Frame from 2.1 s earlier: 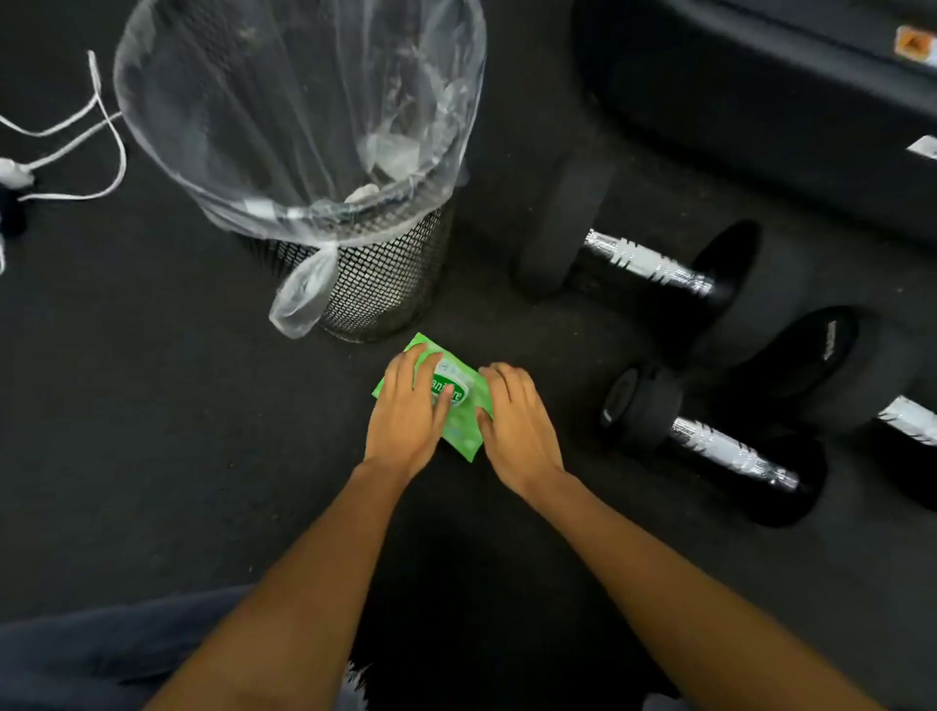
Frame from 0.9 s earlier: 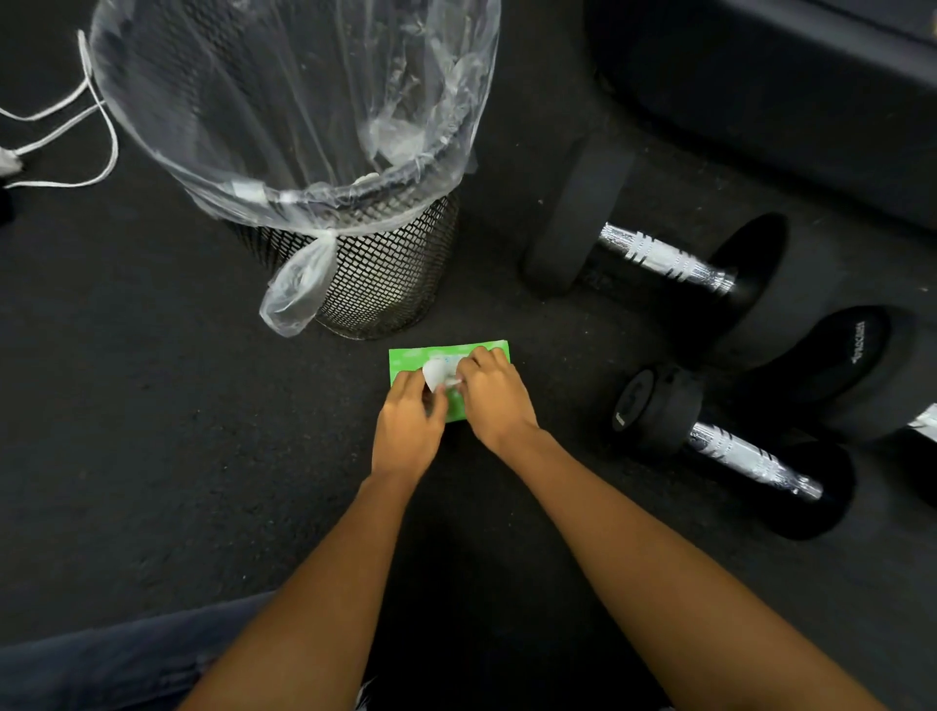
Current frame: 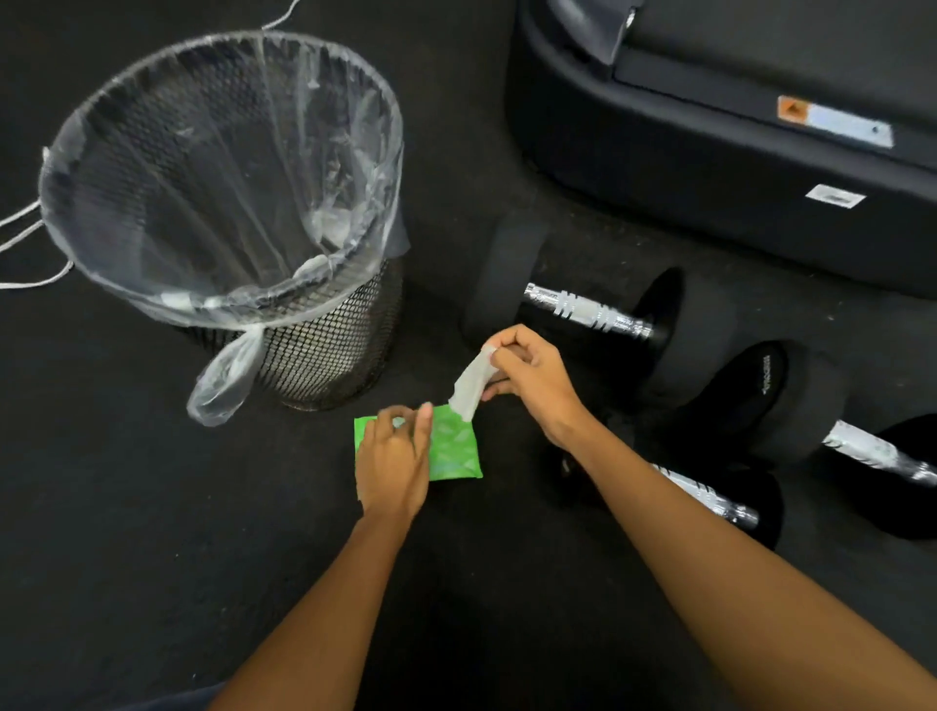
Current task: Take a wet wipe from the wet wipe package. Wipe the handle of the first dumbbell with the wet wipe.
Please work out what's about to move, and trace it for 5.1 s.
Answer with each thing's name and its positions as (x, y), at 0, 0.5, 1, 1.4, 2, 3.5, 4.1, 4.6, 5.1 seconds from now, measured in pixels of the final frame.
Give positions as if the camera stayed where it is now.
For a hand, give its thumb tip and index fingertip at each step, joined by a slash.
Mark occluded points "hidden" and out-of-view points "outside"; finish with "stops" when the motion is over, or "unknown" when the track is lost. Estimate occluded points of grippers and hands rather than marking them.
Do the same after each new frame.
white wet wipe: (473, 383) (595, 323) (559, 288) (548, 292) (541, 292) (560, 300) (542, 296) stops
left hand: (428, 402)/(419, 407) (541, 240)/(550, 201) (533, 245)/(533, 224) (533, 241)/(535, 220) stops
right hand: (491, 356)/(487, 356) (586, 305)/(588, 270) (569, 280)/(583, 242) (551, 283)/(557, 260) (547, 289)/(540, 283) (561, 285)/(556, 289) (534, 301)/(539, 282) (537, 309)/(538, 286) (545, 295)/(538, 279)

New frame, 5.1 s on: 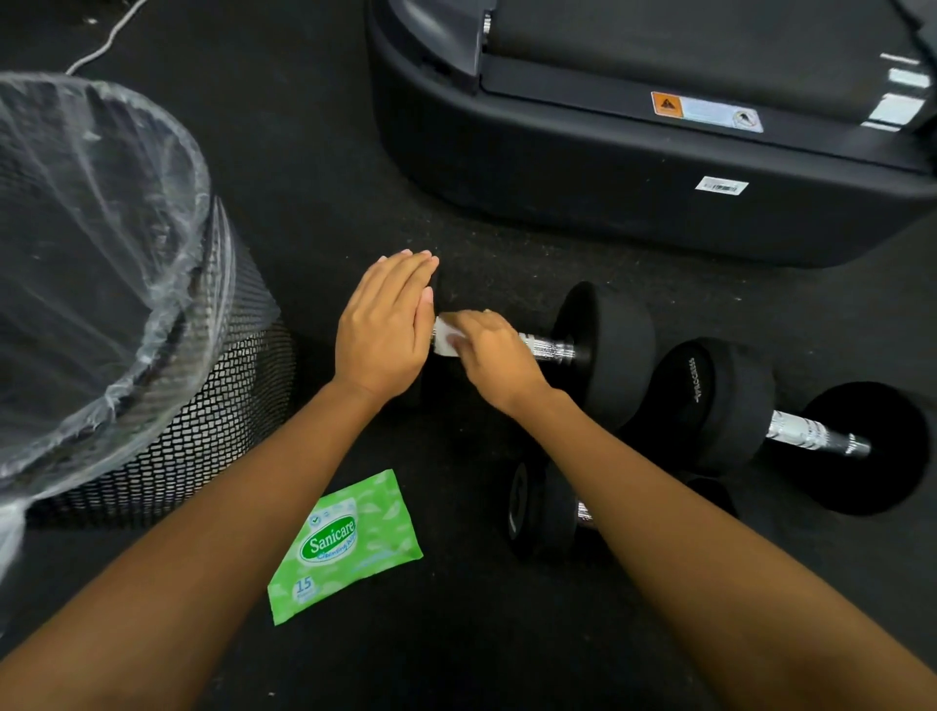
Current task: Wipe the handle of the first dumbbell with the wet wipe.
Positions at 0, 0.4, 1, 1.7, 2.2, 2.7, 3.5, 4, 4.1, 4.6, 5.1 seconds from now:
white wet wipe: (452, 336) (466, 336) (449, 336) (449, 337) (459, 339) (470, 340) (465, 329) (465, 339) (450, 336) (442, 335) (479, 333)
right hand: (455, 334)/(445, 317) (475, 332)/(463, 316) (460, 357)/(444, 326) (449, 339)/(445, 312) (464, 343)/(454, 311) (472, 342)/(462, 314) (473, 320)/(472, 322) (461, 336)/(463, 317) (449, 341)/(449, 319) (455, 363)/(447, 343) (485, 319)/(477, 314)

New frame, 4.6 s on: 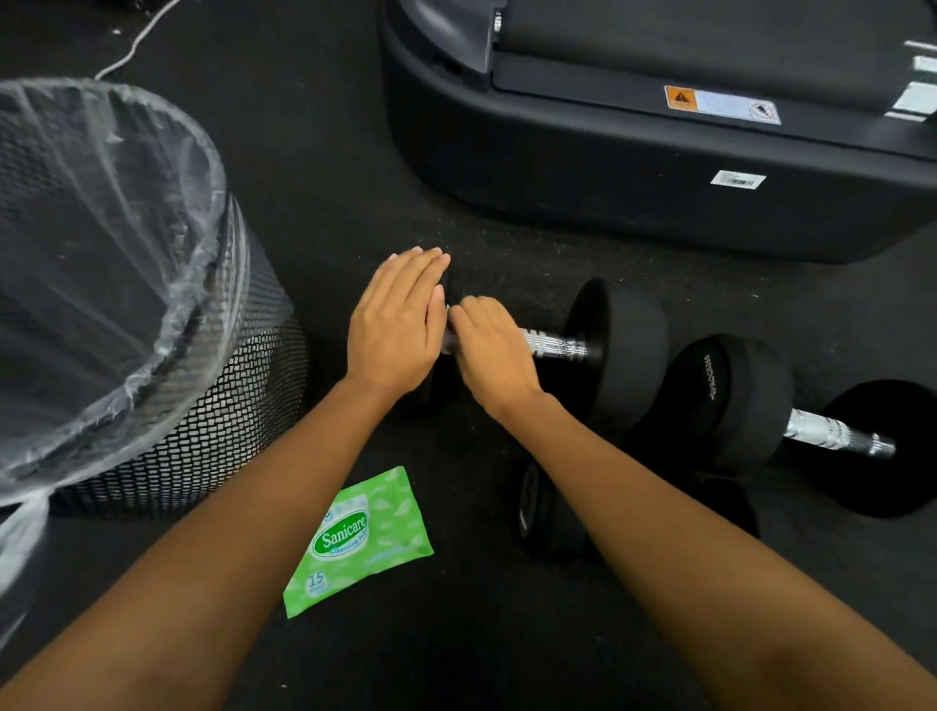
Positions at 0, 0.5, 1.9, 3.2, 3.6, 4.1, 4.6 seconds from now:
white wet wipe: (452, 333) (490, 331) (472, 337) (485, 337) (486, 332) (495, 337) (478, 336)
right hand: (466, 361)/(457, 340) (495, 316)/(487, 312) (472, 336)/(471, 319) (494, 330)/(485, 319) (490, 317)/(491, 329) (498, 329)/(487, 308) (482, 323)/(473, 307)

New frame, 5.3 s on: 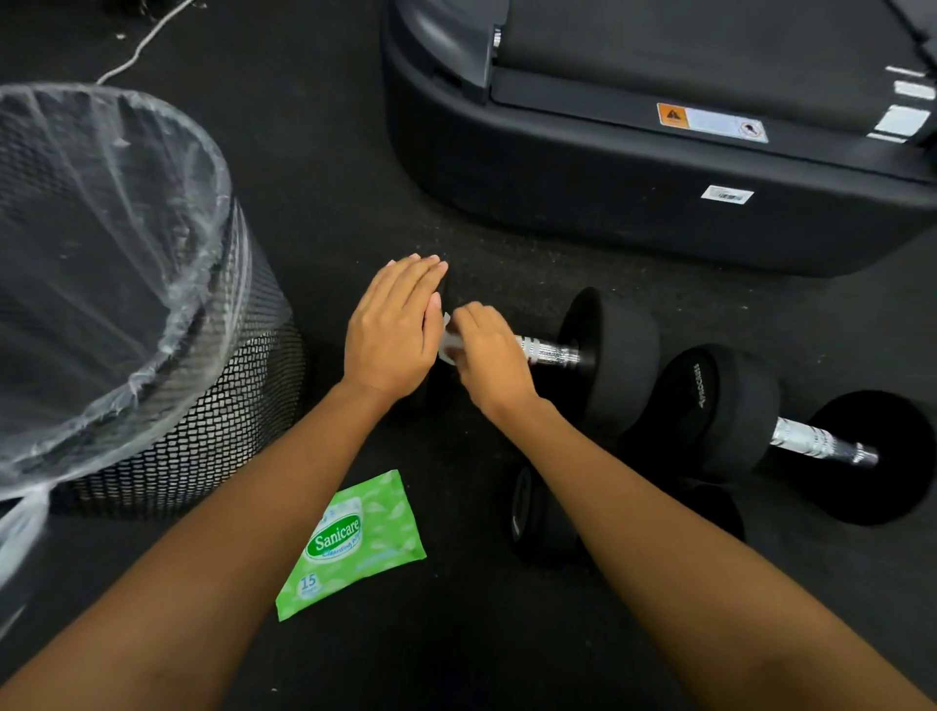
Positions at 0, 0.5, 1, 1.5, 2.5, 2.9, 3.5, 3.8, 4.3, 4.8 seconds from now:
white wet wipe: (452, 340) (483, 344) (470, 346) (450, 339) (457, 334) (471, 342) (479, 341) (489, 347) (482, 346) (466, 342)
right hand: (458, 358)/(451, 330) (486, 362)/(479, 336) (469, 332)/(466, 322) (453, 331)/(450, 324) (458, 314)/(464, 331) (461, 344)/(467, 323) (482, 362)/(479, 342) (491, 337)/(491, 320) (489, 342)/(482, 313) (468, 343)/(467, 317)

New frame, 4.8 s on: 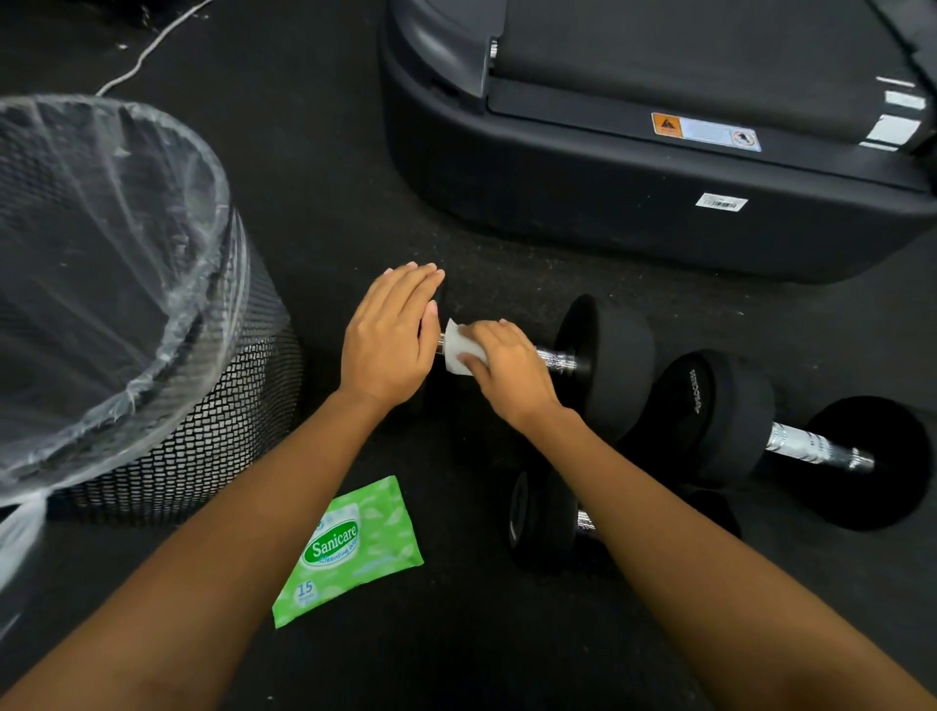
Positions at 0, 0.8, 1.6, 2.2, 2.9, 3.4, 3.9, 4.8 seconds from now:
white wet wipe: (463, 349) (447, 340) (462, 349) (488, 350) (521, 357) (523, 358) (538, 356) (558, 357)
left hand: (428, 296)/(431, 268) (428, 297)/(430, 266) (428, 298)/(430, 267) (430, 298)/(432, 269) (508, 361)/(526, 333) (528, 354)/(517, 339) (531, 353)/(523, 351) (561, 340)/(540, 358)
right hand: (465, 349)/(464, 324) (449, 331)/(450, 337) (463, 349)/(468, 325) (496, 349)/(489, 321) (594, 304)/(589, 281) (612, 309)/(606, 290) stops

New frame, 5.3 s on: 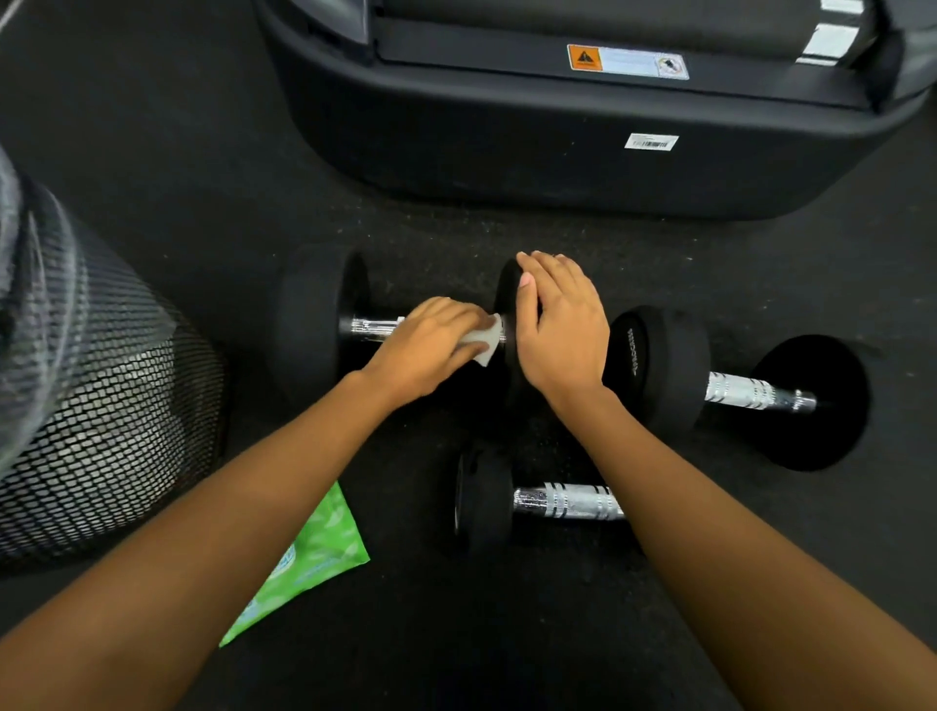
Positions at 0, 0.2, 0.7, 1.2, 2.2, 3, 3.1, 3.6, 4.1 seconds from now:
white wet wipe: (483, 339) (489, 337) (486, 337) (482, 336) (494, 329) (461, 335) (470, 333) (479, 327) (496, 327)
left hand: (485, 342)/(488, 317) (489, 349)/(489, 319) (474, 353)/(482, 333) (480, 345)/(482, 319) (494, 312)/(480, 330) (455, 329)/(455, 306) (468, 323)/(469, 304) (470, 314)/(454, 323) (490, 311)/(477, 328)

